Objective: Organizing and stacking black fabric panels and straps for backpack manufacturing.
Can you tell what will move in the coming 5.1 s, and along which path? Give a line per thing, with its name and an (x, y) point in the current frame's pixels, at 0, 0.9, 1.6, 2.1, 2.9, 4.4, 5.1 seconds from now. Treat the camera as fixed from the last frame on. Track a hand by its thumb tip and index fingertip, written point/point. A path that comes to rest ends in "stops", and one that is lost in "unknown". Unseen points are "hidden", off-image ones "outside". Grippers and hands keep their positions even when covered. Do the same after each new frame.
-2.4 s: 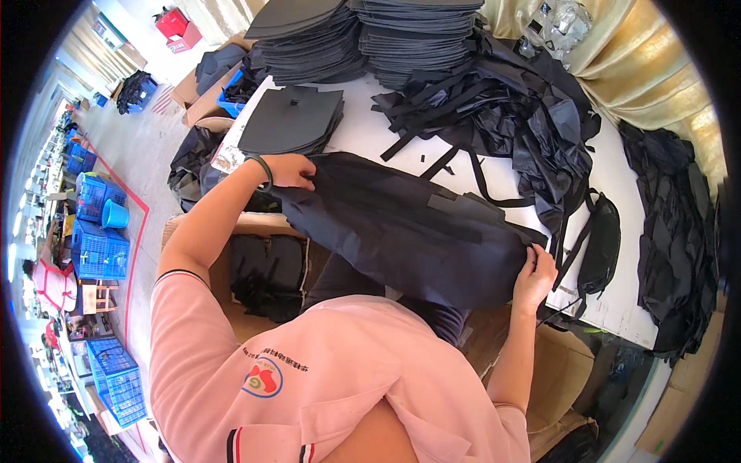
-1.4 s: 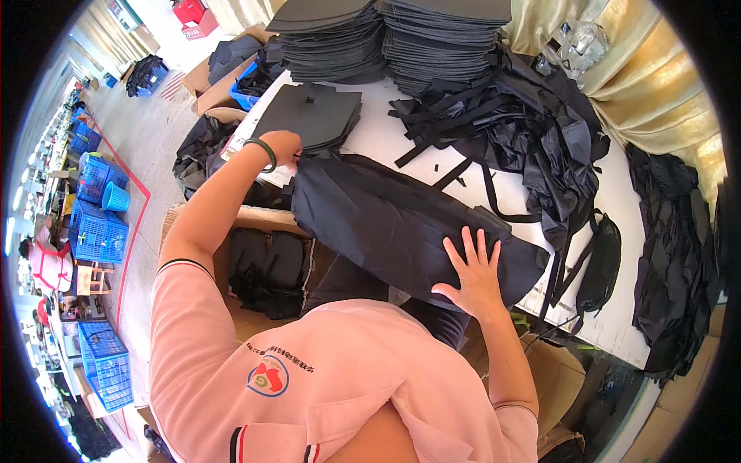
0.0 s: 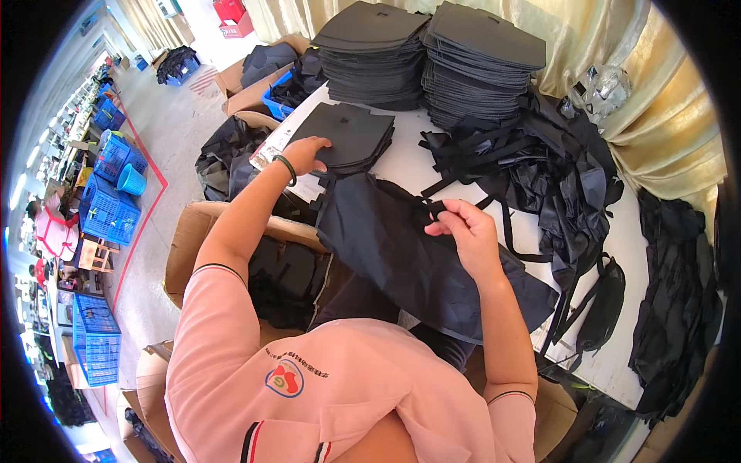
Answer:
black fabric panel with strap: (417, 257) (410, 257) (446, 287) (470, 297) (401, 257) (410, 262) (410, 262)
dark gray slotted foam pad: (342, 133) (342, 129) (440, 218) (433, 246) (483, 292) (483, 300) (483, 300)
black fabric panel with strap: hidden hidden hidden hidden hidden (582, 206) (560, 180)
left hand: (326, 170)/(331, 144) (324, 159)/(335, 144) (371, 234)/(397, 216) (443, 217)/(456, 210) (282, 152)/(282, 155) (457, 313)/(500, 292) (474, 199)/(483, 188)
right hand: (444, 214)/(437, 210) (421, 223)/(420, 218) (462, 198)/(462, 193) (470, 238)/(456, 219) (517, 276)/(519, 256) (533, 265)/(544, 248) (497, 208)/(499, 202)

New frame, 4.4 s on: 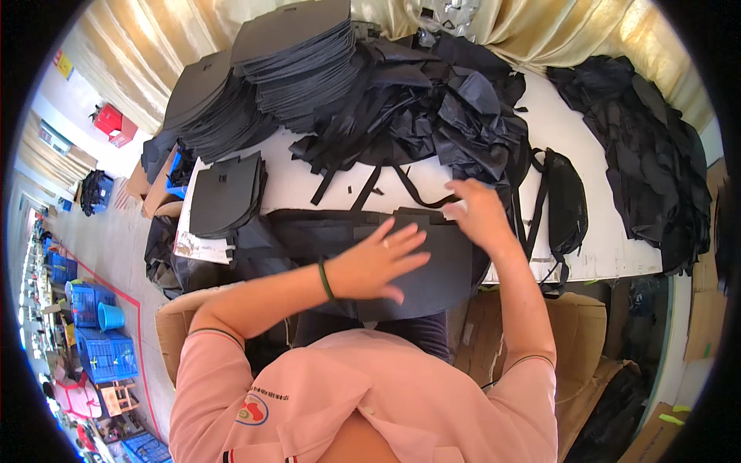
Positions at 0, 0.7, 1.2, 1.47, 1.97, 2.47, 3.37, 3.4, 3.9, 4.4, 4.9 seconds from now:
black fabric panel with strap: (469, 122) (413, 114) (323, 178) (288, 174) (270, 103) (426, 94) (353, 268) (357, 264) (345, 264) (328, 271) (312, 276)
left hand: (397, 295)/(426, 254) (337, 187)/(351, 169) (280, 171)/(299, 145) (333, 186)/(305, 132) (355, 186)/(345, 171) (262, 218)/(255, 210) (263, 241)/(257, 229) (263, 242)/(257, 230) (229, 243)/(226, 241) (226, 230)/(224, 249) (238, 220)/(228, 197)
right hand: (451, 207)/(453, 185) (368, 181)/(366, 174) (316, 173)/(307, 121) (246, 113)/(194, 98) unknown

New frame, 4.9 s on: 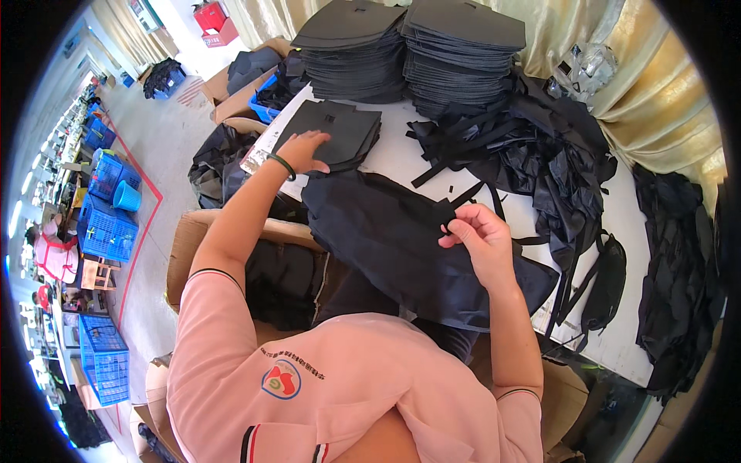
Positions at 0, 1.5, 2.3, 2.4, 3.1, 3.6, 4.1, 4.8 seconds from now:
black fabric panel with strap: (411, 249) (462, 282) (501, 300) (373, 227) (405, 235) stops
dark gray slotted foam pad: (330, 132) (434, 244) (444, 247) (461, 268) (478, 283) (475, 286) (482, 282) (482, 282)
left hand: (329, 162)/(329, 136) (437, 217)/(444, 209) (381, 172)/(379, 166) (327, 145)/(327, 145) (479, 252)/(495, 238) (478, 265)/(499, 257) (445, 307)/(489, 281) (442, 314)/(482, 287)
right hand: (454, 224)/(454, 218) (473, 217)/(453, 205) (484, 242)/(479, 217) (496, 253)/(493, 231) (501, 278)/(509, 235) (505, 272)/(510, 236) (527, 235)/(536, 215) (534, 136)/(531, 94)

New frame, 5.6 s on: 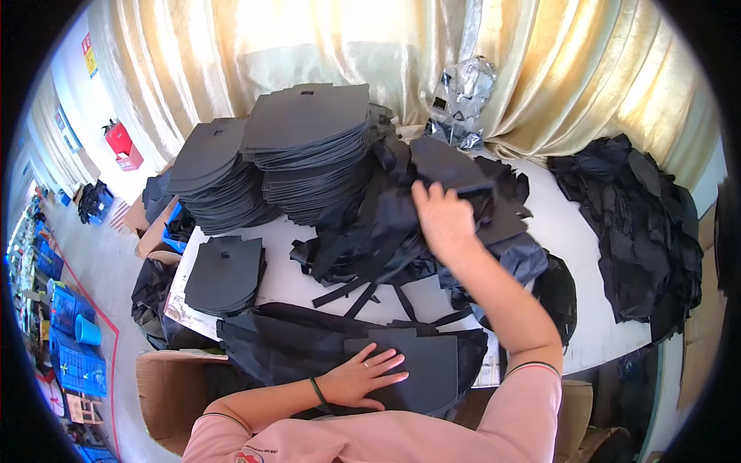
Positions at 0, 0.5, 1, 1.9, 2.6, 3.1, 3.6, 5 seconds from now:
black fabric panel with strap: (446, 168) (414, 202) (414, 208) (314, 240) (295, 253) (249, 269) (267, 279) (290, 401)
heap of black fabric panels: (423, 220) (422, 247) stops
right hand: (428, 214)/(422, 191) (416, 261)/(409, 233) (423, 219)/(424, 218) (315, 194)/(263, 156) (260, 212)/(219, 173) (363, 245)/(338, 209) (334, 211)/(343, 210) (416, 462)/(419, 448)

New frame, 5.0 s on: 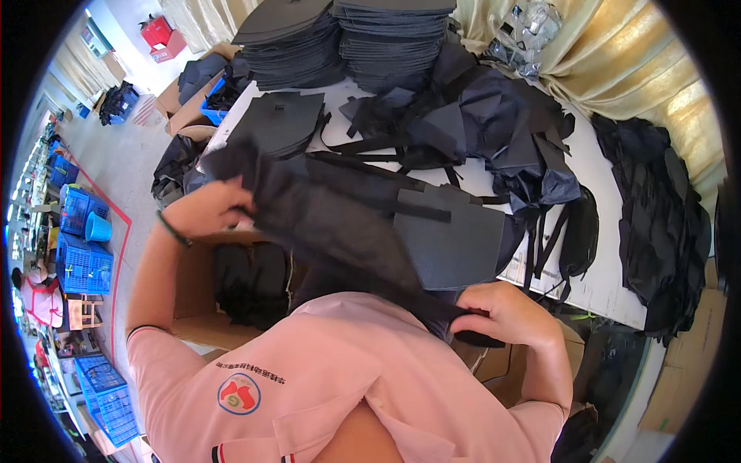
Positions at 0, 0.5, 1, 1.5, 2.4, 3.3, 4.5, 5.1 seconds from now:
black fabric panel with strap: (336, 237) (376, 228) (376, 222) (370, 223) (375, 223) (366, 220) (366, 233) (364, 234)
left hand: (241, 212)/(249, 205) (310, 197)/(295, 186) (304, 177)/(295, 168) (271, 156)/(269, 165) (266, 135)/(279, 130) (256, 143)/(272, 144) (386, 204)/(382, 181) (382, 187)/(377, 167)
right hand: (458, 325)/(464, 308) (489, 241)/(494, 229) (437, 282)/(436, 225) (440, 286)/(438, 225) (443, 278)/(443, 223) (400, 227)/(412, 179) (395, 147)/(388, 145) (393, 141)/(383, 124)

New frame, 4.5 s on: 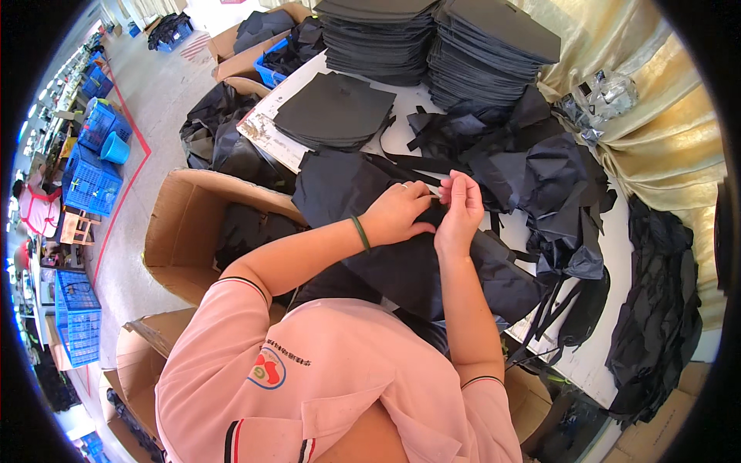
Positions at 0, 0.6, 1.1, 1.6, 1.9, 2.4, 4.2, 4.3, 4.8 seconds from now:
black fabric panel with strap: (399, 252) (401, 256) (406, 243) (400, 236) (408, 237) (423, 247) (401, 227) (418, 252) (418, 252)
dark gray slotted foam pad: (333, 109) (333, 109) (333, 109) (335, 104) (349, 89) (420, 149) (454, 284) (459, 286) (464, 285)
left hand: (429, 231)/(432, 207) (435, 218)/(436, 194) (397, 159)/(394, 146) (346, 138)/(348, 121) (327, 114)/(339, 96) (352, 170)/(372, 158) (291, 120)/(286, 108) (385, 165)/(393, 137) (457, 261)/(479, 254)
right hand: (459, 180)/(452, 175) (463, 177)/(458, 155) (428, 187)/(427, 180) (428, 186)/(427, 183) (427, 181)/(427, 179) (449, 170)/(452, 172) (485, 278)/(495, 256) (488, 281)/(500, 253) (495, 278)/(506, 244)

